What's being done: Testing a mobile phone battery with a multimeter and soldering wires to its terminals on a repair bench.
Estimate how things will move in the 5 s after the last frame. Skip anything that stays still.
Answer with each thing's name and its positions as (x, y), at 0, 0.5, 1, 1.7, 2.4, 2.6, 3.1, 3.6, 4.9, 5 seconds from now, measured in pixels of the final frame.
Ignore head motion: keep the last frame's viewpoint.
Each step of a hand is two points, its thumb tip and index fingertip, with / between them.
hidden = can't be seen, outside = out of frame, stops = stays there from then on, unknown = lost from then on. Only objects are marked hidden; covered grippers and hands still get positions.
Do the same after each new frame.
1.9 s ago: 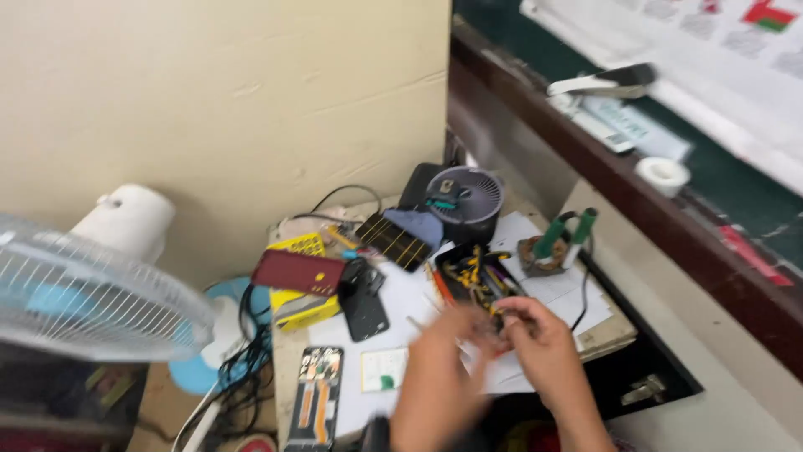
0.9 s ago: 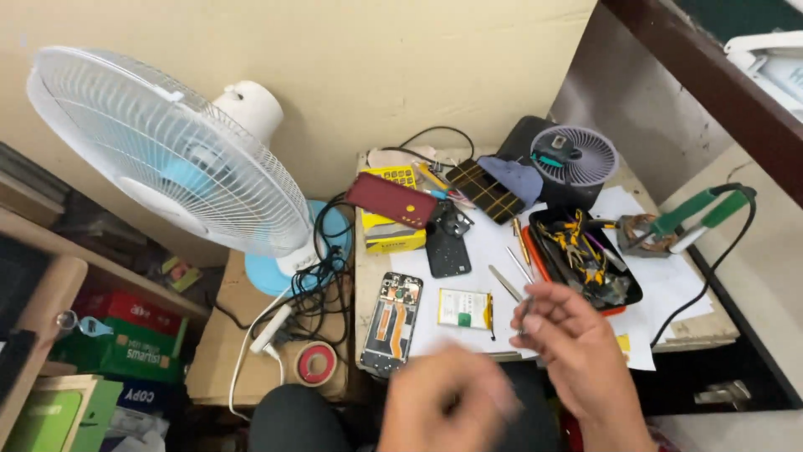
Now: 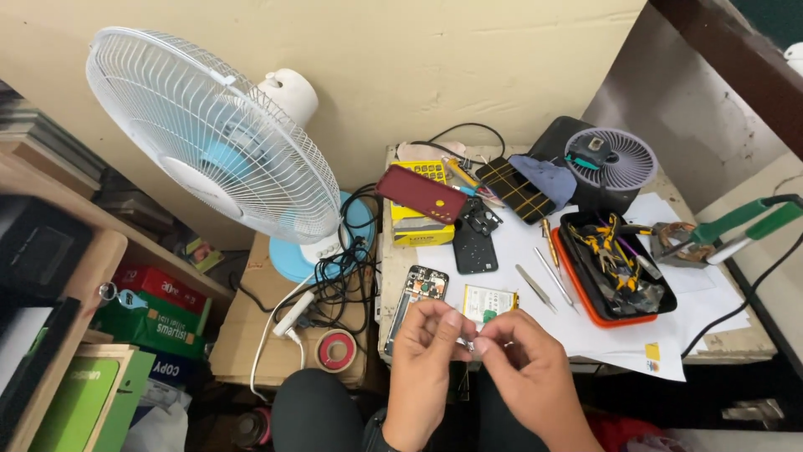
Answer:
green-handled soldering iron: (710, 231) (710, 231) (710, 231) (721, 220) (630, 329) (627, 332) (623, 347) (628, 346) (615, 353) (615, 352)
small coil of solder wire: (465, 342) (466, 329) (487, 365) (505, 357) (456, 321) (458, 320) (472, 318) (494, 310) (507, 319) (507, 318)
left hand: (458, 316)/(457, 316) (478, 337)/(458, 307) (523, 371)/(523, 369) (506, 357)/(512, 351) (454, 322)/(458, 321) (461, 325)/(461, 320) (471, 316)/(481, 334) (503, 311)/(501, 310) (512, 320)/(514, 323) (512, 320)/(513, 323)
right hand: (484, 342)/(485, 347) (500, 337)/(500, 336) (575, 331)/(570, 339) (708, 222)/(721, 220) (659, 337)/(644, 322) (655, 342)/(643, 329) (634, 364)/(639, 346) (636, 355)/(643, 348) (630, 351)/(627, 349) (630, 351)/(627, 349)

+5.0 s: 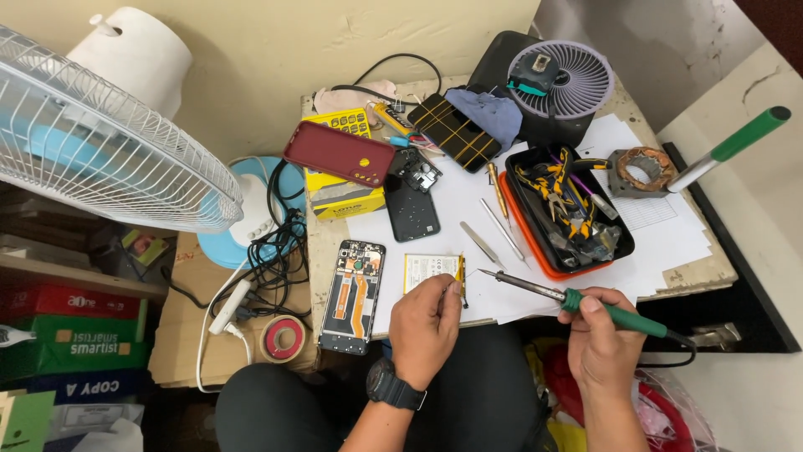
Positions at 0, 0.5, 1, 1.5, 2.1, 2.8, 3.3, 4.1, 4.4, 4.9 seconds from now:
small coil of solder wire: (449, 286) (450, 285) (450, 285) (449, 286) (443, 285) (422, 281) (427, 277) (435, 271) stops
left hand: (454, 289)/(457, 290) (454, 288)/(457, 290) (454, 289)/(457, 290) (454, 288)/(457, 289) (450, 287)/(452, 287) (433, 280)/(432, 280) (431, 295)/(434, 253) (445, 274)/(444, 269) (460, 272)/(443, 271) (448, 278)/(443, 288)

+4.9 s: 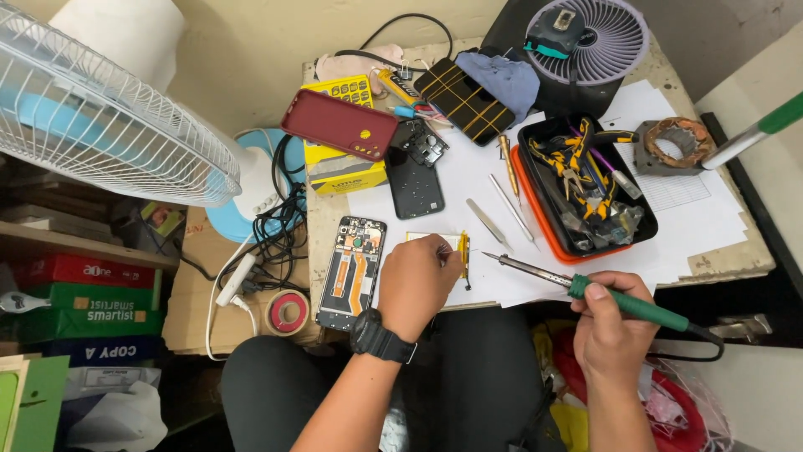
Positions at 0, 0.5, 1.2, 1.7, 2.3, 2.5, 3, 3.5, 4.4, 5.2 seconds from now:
green-handled soldering iron: (578, 286) (581, 287) (581, 286) (568, 280) (560, 279) stops
right hand: (595, 286)/(593, 283) (597, 286)/(595, 282) (597, 286)/(599, 284) (583, 278)/(584, 281) (575, 276)/(577, 276) stops

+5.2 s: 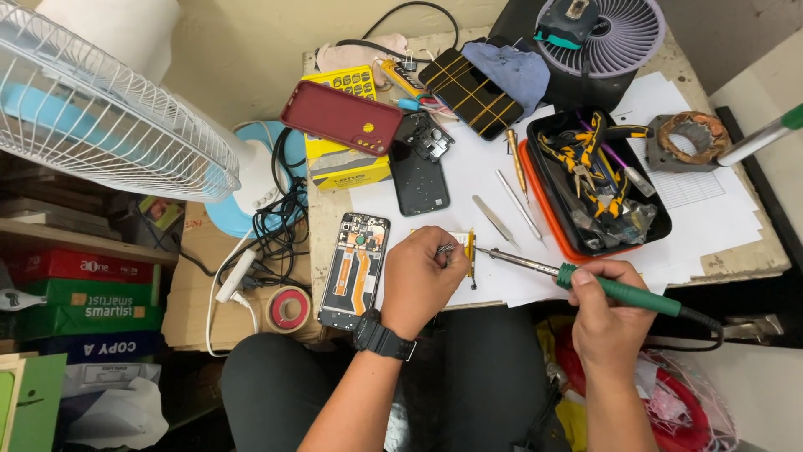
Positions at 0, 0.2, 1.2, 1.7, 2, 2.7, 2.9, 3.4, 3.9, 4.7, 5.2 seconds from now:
right hand: (582, 271)/(584, 271) (582, 271)/(584, 272) (583, 271)/(585, 271) (589, 273)/(589, 272) (585, 291)/(592, 280) (580, 286)/(588, 277) stops

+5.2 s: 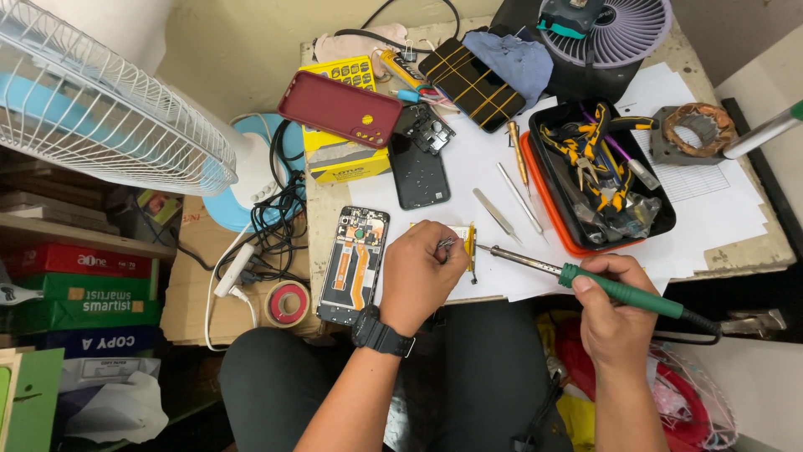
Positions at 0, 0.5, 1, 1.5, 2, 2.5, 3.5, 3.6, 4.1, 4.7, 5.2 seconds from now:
green-handled soldering iron: (570, 275) (569, 274) (568, 274) (575, 272) (584, 268) (608, 267) (697, 297) (680, 295) (657, 292) (576, 278) (570, 278)
small coil of solder wire: (445, 245) (445, 245) (444, 245) (439, 239) (412, 208) (444, 180) hidden hidden hidden hidden hidden
metal tweezers: (494, 212) (494, 212) (494, 212) (494, 212) (494, 212) (494, 212) (494, 212) (494, 212) (492, 177) (434, 236) (436, 230)
left hand: (456, 247)/(450, 254) (455, 247)/(451, 254) (454, 246)/(450, 254) (454, 239)/(452, 246) (419, 209)/(432, 199) (457, 183)/(455, 176) (513, 193)/(511, 194) (496, 208)/(498, 206) (510, 181)/(513, 175) (457, 238)/(448, 223) (457, 231)/(455, 225)
right hand: (581, 278)/(589, 270) (580, 278)/(588, 270) (580, 277)/(588, 269) (588, 276)/(592, 269) (597, 269)/(599, 266) (626, 274)/(625, 269) (717, 310)/(714, 300) (700, 307)/(695, 297) (673, 302)/(673, 289) (593, 276)/(590, 273) (586, 276)/(586, 274)

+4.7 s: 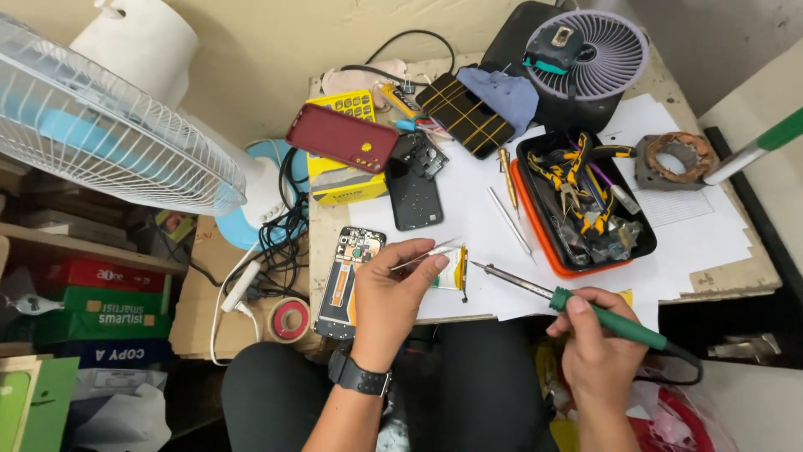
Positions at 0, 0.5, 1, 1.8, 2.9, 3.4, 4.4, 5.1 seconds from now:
metal tweezers: (424, 256) (427, 251) (438, 260) stops
left hand: (442, 258)/(434, 244) (442, 252)/(441, 246) (446, 266)/(449, 260) stops

